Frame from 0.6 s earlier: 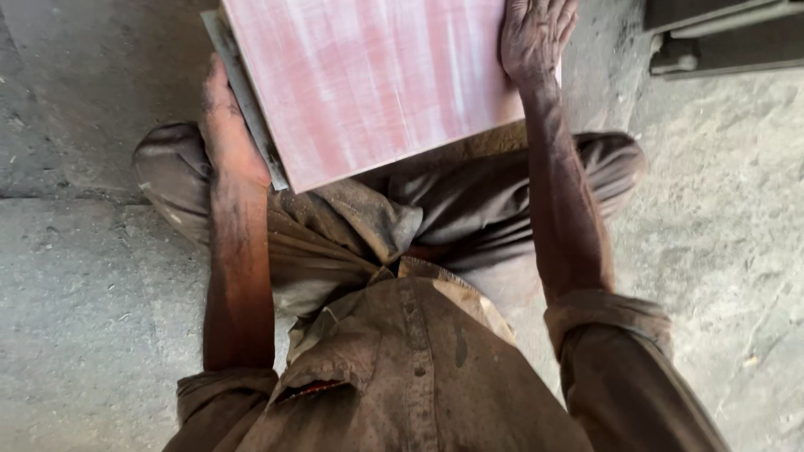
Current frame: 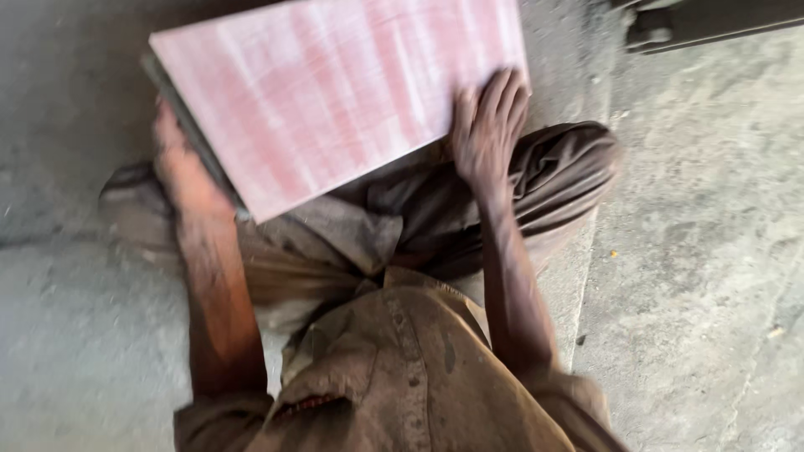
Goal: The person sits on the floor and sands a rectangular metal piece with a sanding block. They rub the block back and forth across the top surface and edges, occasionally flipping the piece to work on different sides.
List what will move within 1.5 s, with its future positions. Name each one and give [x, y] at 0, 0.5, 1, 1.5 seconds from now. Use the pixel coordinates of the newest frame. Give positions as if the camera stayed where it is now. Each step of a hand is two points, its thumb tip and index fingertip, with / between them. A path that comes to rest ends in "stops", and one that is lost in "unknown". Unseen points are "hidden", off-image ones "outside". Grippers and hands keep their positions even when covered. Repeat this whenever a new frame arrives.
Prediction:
small sanding block: [492, 98] [475, 46] [433, 16] [453, 83]
right hand: [465, 63]/[508, 39] [449, 54]/[486, 23] [404, 22]/outside [411, 91]/[449, 39]

